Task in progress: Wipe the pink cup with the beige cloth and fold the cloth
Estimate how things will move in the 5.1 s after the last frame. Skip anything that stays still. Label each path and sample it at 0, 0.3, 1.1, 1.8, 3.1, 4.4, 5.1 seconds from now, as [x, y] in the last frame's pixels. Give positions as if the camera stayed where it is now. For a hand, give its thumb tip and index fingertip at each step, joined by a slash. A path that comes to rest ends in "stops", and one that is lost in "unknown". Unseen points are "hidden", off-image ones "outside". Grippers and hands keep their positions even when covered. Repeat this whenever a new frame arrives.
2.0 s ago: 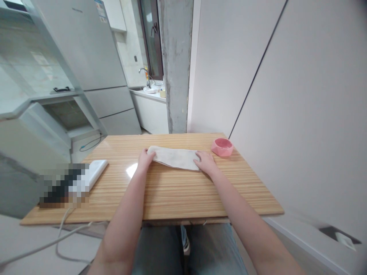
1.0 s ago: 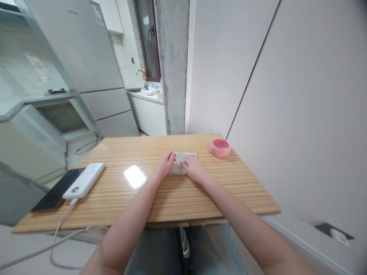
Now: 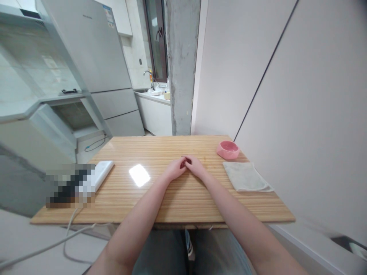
beige cloth: [245, 176] [245, 176] [245, 176] [245, 176] [179, 173] [119, 181] [119, 181]
pink cup: [228, 150] [228, 150] [205, 145] [137, 149] [136, 153] stops
left hand: [185, 167]/[188, 164] [186, 167]/[188, 165] [186, 164]/[187, 153] [144, 154]/[142, 152] [160, 170]/[156, 160] [195, 154]/[196, 151] [188, 155]/[192, 154]
right hand: [185, 162]/[179, 157] [184, 163]/[180, 164] [201, 153]/[203, 152] [193, 154]/[192, 149] [191, 165]/[188, 161] [197, 154]/[195, 145] [193, 156]/[189, 154]

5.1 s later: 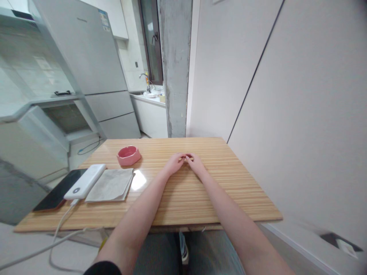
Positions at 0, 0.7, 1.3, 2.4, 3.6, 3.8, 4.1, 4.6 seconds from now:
beige cloth: [111, 185] [111, 185] [111, 185] [126, 183] [185, 159] [183, 154] [182, 156] [182, 158]
pink cup: [129, 156] [141, 148] [184, 160] [184, 160] [181, 157] [174, 151] stops
left hand: [182, 157]/[186, 156] [151, 152]/[147, 153] [188, 170]/[184, 167] [124, 178]/[112, 168] [176, 154]/[178, 156] [174, 152]/[169, 148] [174, 155]/[167, 146] [174, 153]/[167, 144]
right hand: [187, 158]/[183, 156] [190, 155]/[188, 156] [189, 155]/[185, 153] [194, 150]/[194, 147] [178, 169]/[180, 166] [177, 164]/[174, 163] stops

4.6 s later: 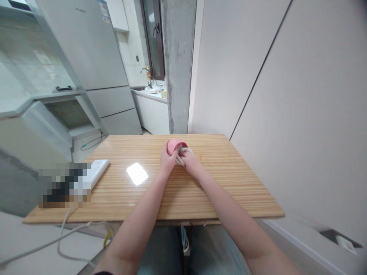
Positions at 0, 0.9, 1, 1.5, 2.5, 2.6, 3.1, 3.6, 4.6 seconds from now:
beige cloth: [184, 154] [190, 151] [189, 151] [190, 151] [188, 153] [186, 153] [188, 153] [186, 153] [194, 150]
left hand: [176, 150]/[169, 141] [186, 153]/[173, 143] [182, 152]/[172, 144] unknown
right hand: [180, 162]/[176, 160] [183, 159]/[179, 156] [181, 160]/[178, 157] [182, 159]/[179, 155] [182, 162]/[177, 157] [181, 162]/[176, 157] [182, 161]/[178, 157] [181, 162]/[177, 158] [189, 154]/[186, 148]

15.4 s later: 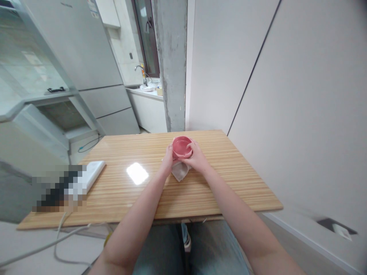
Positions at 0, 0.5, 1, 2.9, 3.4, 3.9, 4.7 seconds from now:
beige cloth: [180, 170] [184, 164] [184, 165] [177, 159] stops
pink cup: [182, 148] [204, 146] [222, 144] stops
left hand: [172, 144]/[175, 144] [179, 158]/[178, 156] [186, 159]/[184, 153] [153, 155]/[150, 154] [153, 157]/[154, 161] [155, 159]/[155, 157] [190, 163]/[196, 161]

